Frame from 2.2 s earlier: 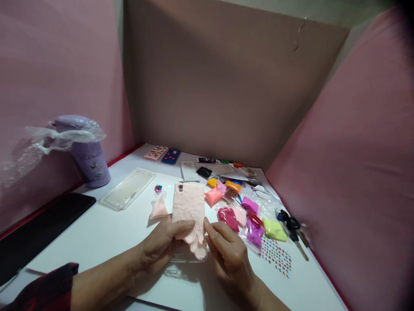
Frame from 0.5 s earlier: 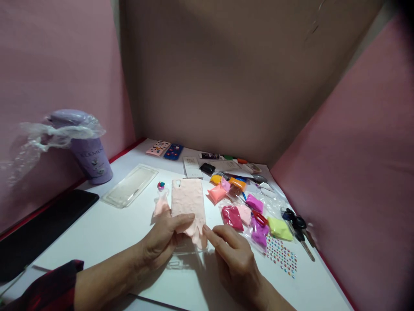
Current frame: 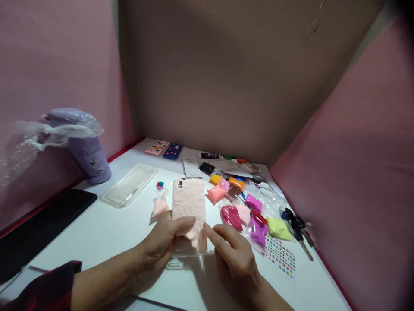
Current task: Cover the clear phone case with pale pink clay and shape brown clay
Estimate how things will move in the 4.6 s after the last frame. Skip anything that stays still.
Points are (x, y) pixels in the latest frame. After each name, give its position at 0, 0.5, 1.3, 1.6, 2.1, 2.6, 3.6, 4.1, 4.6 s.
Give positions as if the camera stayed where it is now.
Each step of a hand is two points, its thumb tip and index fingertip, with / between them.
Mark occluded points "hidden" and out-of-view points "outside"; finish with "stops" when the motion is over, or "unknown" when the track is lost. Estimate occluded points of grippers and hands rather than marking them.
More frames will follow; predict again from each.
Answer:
left hand: (197, 218)/(204, 207) (199, 218)/(205, 208) (195, 210)/(196, 209) (194, 211)/(198, 206) (194, 209)/(195, 205) (193, 210)/(195, 203) (200, 214)/(204, 210) (199, 218)/(206, 211) (199, 219)/(204, 216)
right hand: (218, 242)/(204, 225) (213, 240)/(200, 226) (219, 246)/(205, 228) (218, 246)/(203, 228) (221, 245)/(206, 229) (220, 244)/(206, 226) (206, 225)/(209, 237) (198, 238)/(207, 242) (205, 246)/(205, 238)

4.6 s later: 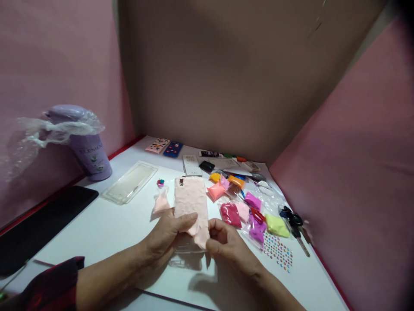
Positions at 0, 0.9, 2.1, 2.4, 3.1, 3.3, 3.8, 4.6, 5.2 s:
clear phone case covered with pale pink clay: (191, 212) (206, 216) (209, 216) (208, 217) (212, 214) (215, 213) stops
left hand: (199, 215)/(204, 213) (211, 231)/(211, 231) (207, 231)/(210, 226) (206, 229)/(204, 230) (204, 229)/(198, 230) (203, 228)/(202, 229) (204, 222)/(202, 229) (204, 217)/(201, 229) (203, 220)/(202, 226)
right hand: (205, 241)/(204, 234) (210, 223)/(205, 222) (214, 221)/(211, 221) (214, 222)/(213, 225) (218, 219)/(213, 217) (220, 218)/(215, 213) stops

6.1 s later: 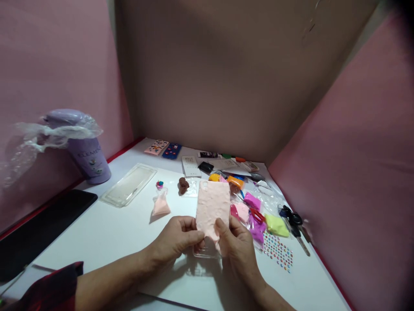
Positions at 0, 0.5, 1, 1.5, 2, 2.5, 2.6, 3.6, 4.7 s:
clear phone case covered with pale pink clay: (213, 216) (216, 214) (219, 214) (219, 214) (220, 214) (221, 214) (221, 213) (221, 214) (214, 217)
left hand: (211, 234)/(207, 238) (207, 225)/(202, 237) (209, 236)/(206, 234) (209, 232)/(204, 235) (209, 234)/(207, 236) (208, 230)/(206, 234) (208, 232)/(206, 234) (208, 230)/(202, 232) (216, 234)/(214, 242)
right hand: (218, 219)/(213, 215) (221, 218)/(217, 215) (224, 216)/(220, 215) (224, 216)/(221, 217) (224, 216)/(221, 214) (225, 217)/(222, 215) (225, 217)/(222, 216) (224, 218)/(224, 221) (218, 223)/(215, 219)

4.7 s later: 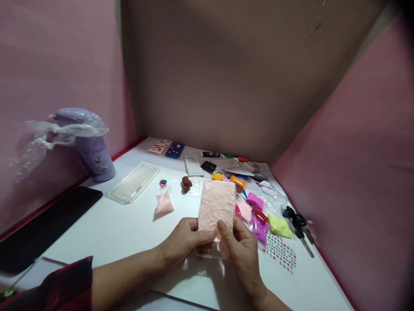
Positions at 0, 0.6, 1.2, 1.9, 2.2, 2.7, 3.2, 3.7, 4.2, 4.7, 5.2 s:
clear phone case covered with pale pink clay: (217, 216) (216, 216) (217, 215) (221, 213) (223, 213) (225, 212) stops
left hand: (219, 233)/(217, 240) (218, 231)/(219, 238) (217, 231)/(218, 238) (215, 247)/(220, 240) (213, 229)/(209, 239) (212, 237)/(210, 234) (213, 228)/(209, 236) (214, 230)/(208, 234) (210, 220)/(207, 237) (213, 224)/(209, 237) (214, 230)/(209, 237)
right hand: (221, 221)/(218, 218) (222, 220)/(219, 218) (223, 218)/(221, 221) (227, 215)/(224, 218) (228, 215)/(227, 220) (229, 213)/(230, 222) (230, 215)/(230, 222) (229, 215)/(234, 228) (231, 215)/(236, 230) (229, 214)/(235, 228) (229, 215)/(232, 227)

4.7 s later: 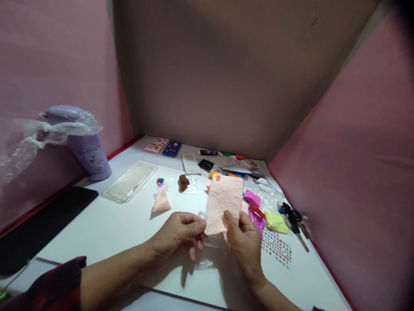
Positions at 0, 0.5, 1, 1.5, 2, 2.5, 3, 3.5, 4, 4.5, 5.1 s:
left hand: (210, 221)/(205, 234) (211, 227)/(206, 234) (210, 223)/(206, 232) (209, 224)/(205, 231) (206, 216)/(201, 233) (207, 223)/(204, 230) (203, 214)/(202, 230) (205, 219)/(202, 231) stops
right hand: (226, 212)/(231, 225) (225, 212)/(229, 224) (227, 211)/(227, 219) (226, 211)/(225, 213) (223, 214)/(222, 216) (225, 212)/(224, 214) (225, 213)/(223, 212) (223, 213)/(222, 213) (224, 213)/(222, 213) (222, 215)/(221, 216) (223, 214)/(221, 211)

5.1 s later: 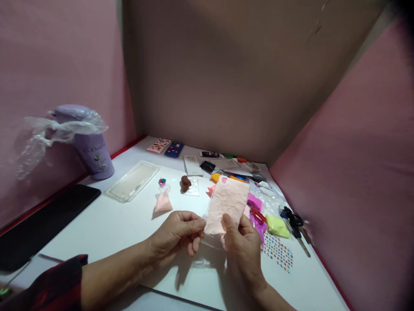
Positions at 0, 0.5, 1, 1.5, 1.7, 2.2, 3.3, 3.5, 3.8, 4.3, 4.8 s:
left hand: (209, 220)/(204, 233) (208, 228)/(205, 226) (208, 224)/(202, 229) (208, 229)/(205, 227) (208, 222)/(203, 231) (209, 221)/(203, 229) (207, 220)/(201, 232) (206, 215)/(201, 233) (211, 224)/(202, 228) (209, 221)/(199, 230) (208, 225)/(203, 225)

